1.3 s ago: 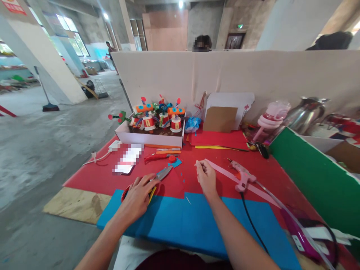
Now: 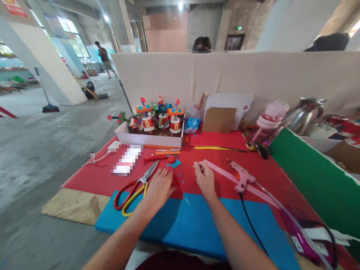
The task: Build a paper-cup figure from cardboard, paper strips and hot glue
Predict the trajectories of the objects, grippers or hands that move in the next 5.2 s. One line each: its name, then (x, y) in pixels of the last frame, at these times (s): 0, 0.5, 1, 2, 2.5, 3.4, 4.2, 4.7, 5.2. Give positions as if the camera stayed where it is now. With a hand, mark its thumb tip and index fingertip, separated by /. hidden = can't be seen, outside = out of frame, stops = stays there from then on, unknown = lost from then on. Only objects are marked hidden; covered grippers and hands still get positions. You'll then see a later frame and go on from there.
long pink paper strip: (234, 178) (234, 178) (234, 178) (234, 179) (235, 181) (194, 178) (189, 202) (223, 206) (223, 205)
left hand: (172, 183)/(172, 178) (177, 187)/(176, 184) (175, 189)/(176, 185) (201, 163)/(201, 164) (203, 162)/(201, 165) (154, 184)/(162, 183) (174, 177)/(178, 177) (172, 159)/(174, 163) (175, 164)/(179, 166)

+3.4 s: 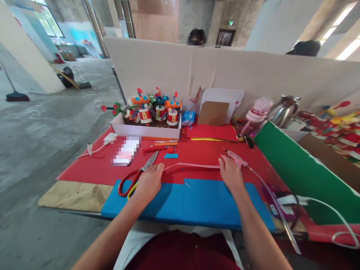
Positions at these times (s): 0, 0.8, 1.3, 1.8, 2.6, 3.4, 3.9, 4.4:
long pink paper strip: (194, 165) (192, 185) (221, 185) (222, 185) (222, 186) (222, 186) stops
left hand: (156, 172)/(163, 171) (175, 166)/(177, 166) (172, 150)/(173, 154) (175, 154)/(178, 157) (179, 154)/(185, 153) (178, 159)/(185, 155) (173, 162)/(184, 160) unknown
right hand: (219, 159)/(217, 156) (191, 184)/(184, 182) (191, 179)/(190, 182) (191, 180)/(190, 183) (192, 180)/(189, 182) (192, 179)/(190, 183) (192, 183)/(190, 188) (192, 184)/(190, 188)

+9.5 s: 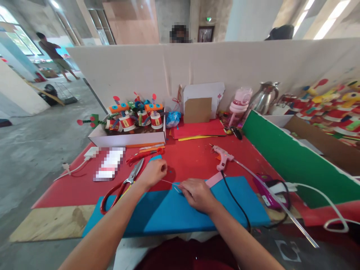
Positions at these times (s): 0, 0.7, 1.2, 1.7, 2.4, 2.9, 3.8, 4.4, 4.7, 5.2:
long pink paper strip: (208, 182) (207, 182) (208, 182) (182, 204) (180, 181) (183, 151) (176, 152) (176, 155) (175, 156) (179, 156)
left hand: (163, 169)/(165, 172) (165, 167)/(166, 172) (165, 168)/(167, 172) (70, 200)/(91, 191) (172, 155)/(180, 155) (175, 157)/(182, 145) (166, 140)/(172, 143) (164, 141)/(172, 144) (168, 143)/(173, 146) (168, 149)/(171, 144)
right hand: (179, 186)/(180, 192) (179, 186)/(180, 191) (179, 187)/(180, 191) (172, 209)/(169, 216) (175, 179)/(171, 182) (182, 153)/(177, 150) (186, 154)/(178, 147) (175, 158)/(172, 150) (175, 160)/(175, 158) (187, 158)/(184, 157)

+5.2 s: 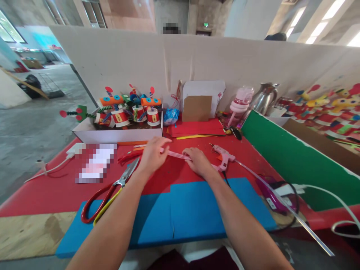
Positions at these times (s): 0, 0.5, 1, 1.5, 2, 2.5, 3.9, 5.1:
long pink paper strip: (178, 155) (186, 160) (192, 166) (188, 164) (182, 165) (175, 156) (181, 158) (180, 164)
pink hot glue gun: (224, 155) (224, 155) (222, 154) (227, 148) stops
left hand: (166, 147)/(171, 142) (175, 162)/(175, 164) (181, 168)/(179, 171) (177, 164)/(177, 168) (170, 165)/(173, 168) (163, 159)/(166, 162) (170, 158)/(172, 161) (174, 162)/(174, 165)
right hand: (187, 158)/(183, 157) (187, 162)/(189, 159) (218, 158)/(223, 161) (209, 150)/(209, 152) (188, 165)/(186, 158) (198, 165)/(202, 156) (190, 156)/(186, 157) (183, 162)/(185, 165)

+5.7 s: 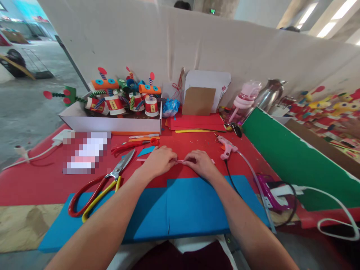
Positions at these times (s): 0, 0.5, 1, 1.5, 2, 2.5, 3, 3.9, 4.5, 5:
right hand: (181, 161)/(183, 163) (180, 161)/(184, 164) (182, 160)/(186, 162) (183, 159)/(186, 161) (179, 159)/(183, 161) (181, 159)/(183, 160) (189, 159)/(190, 161) (190, 162)/(191, 163) (192, 161)/(194, 164) (197, 160)/(197, 163)

